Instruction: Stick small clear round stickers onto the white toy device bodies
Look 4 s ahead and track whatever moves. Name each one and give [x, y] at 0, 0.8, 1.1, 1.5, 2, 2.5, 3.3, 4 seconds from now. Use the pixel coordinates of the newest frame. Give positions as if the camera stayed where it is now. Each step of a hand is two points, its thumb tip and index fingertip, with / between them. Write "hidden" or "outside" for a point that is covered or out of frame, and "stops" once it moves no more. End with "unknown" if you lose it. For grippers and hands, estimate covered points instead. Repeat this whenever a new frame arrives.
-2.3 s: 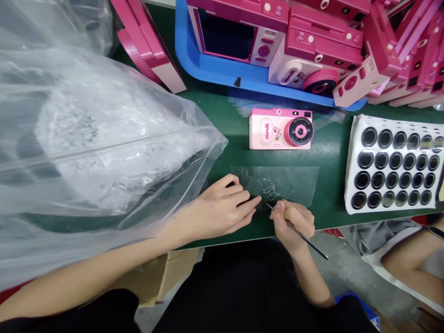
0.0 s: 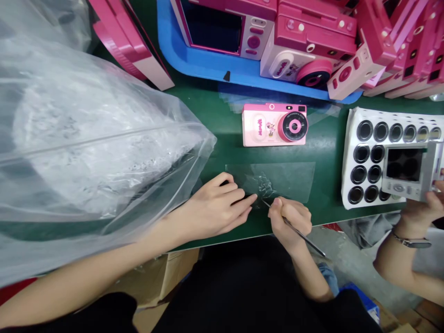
metal tweezers: [294, 228] [293, 229] [296, 229] [311, 219] [307, 219] stops
right hand: [275, 199]/[283, 228] [274, 200]/[285, 228] [276, 199]/[286, 228] [291, 194]/[292, 220] stops

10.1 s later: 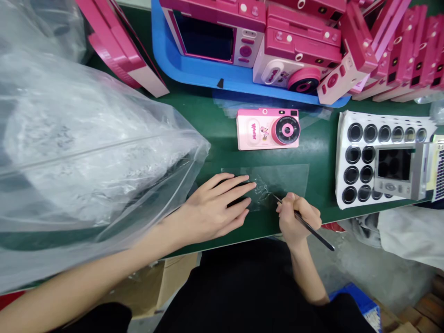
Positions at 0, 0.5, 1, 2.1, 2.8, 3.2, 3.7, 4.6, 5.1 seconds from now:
left hand: [248, 208]/[251, 204] [247, 209]/[251, 204] [247, 209]/[252, 203] [248, 210]/[261, 194] stops

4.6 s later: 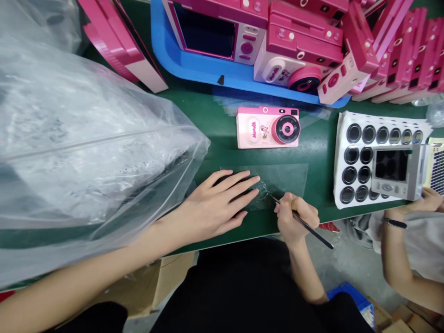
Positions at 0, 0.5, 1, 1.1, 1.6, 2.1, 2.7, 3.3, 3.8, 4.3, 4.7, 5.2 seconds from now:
metal tweezers: [302, 222] [303, 222] [303, 223] [302, 223] [302, 222] [303, 223] [303, 223] [304, 224] [303, 223] [297, 227] [291, 230] [292, 231]
right hand: [286, 193]/[286, 219] [286, 194]/[287, 220] [286, 194]/[286, 219] [286, 194]/[287, 220] [287, 194]/[285, 217] [287, 194]/[286, 219] [287, 194]/[286, 220] [287, 195]/[286, 220] [287, 197]/[292, 223] [274, 199]/[282, 226] stops

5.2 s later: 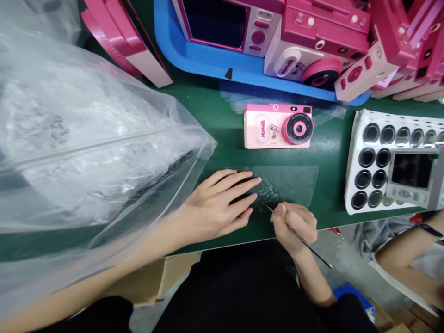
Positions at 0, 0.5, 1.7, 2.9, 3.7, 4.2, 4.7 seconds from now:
metal tweezers: [299, 237] [300, 236] [364, 222] [388, 209] [429, 247] stops
white toy camera body: [417, 179] [417, 179] [417, 179] [417, 179] [416, 184] [308, 268] [297, 291]
left hand: [250, 207]/[258, 199] [250, 207]/[258, 199] [253, 204]/[249, 199] [238, 221]/[236, 199] [157, 322]/[170, 332] outside/[303, 286] outside/[285, 307]
right hand: [279, 205]/[288, 235] [280, 204]/[288, 233] [321, 181]/[321, 182] [342, 179]/[338, 156] outside/[443, 200] outside/[375, 273] outside

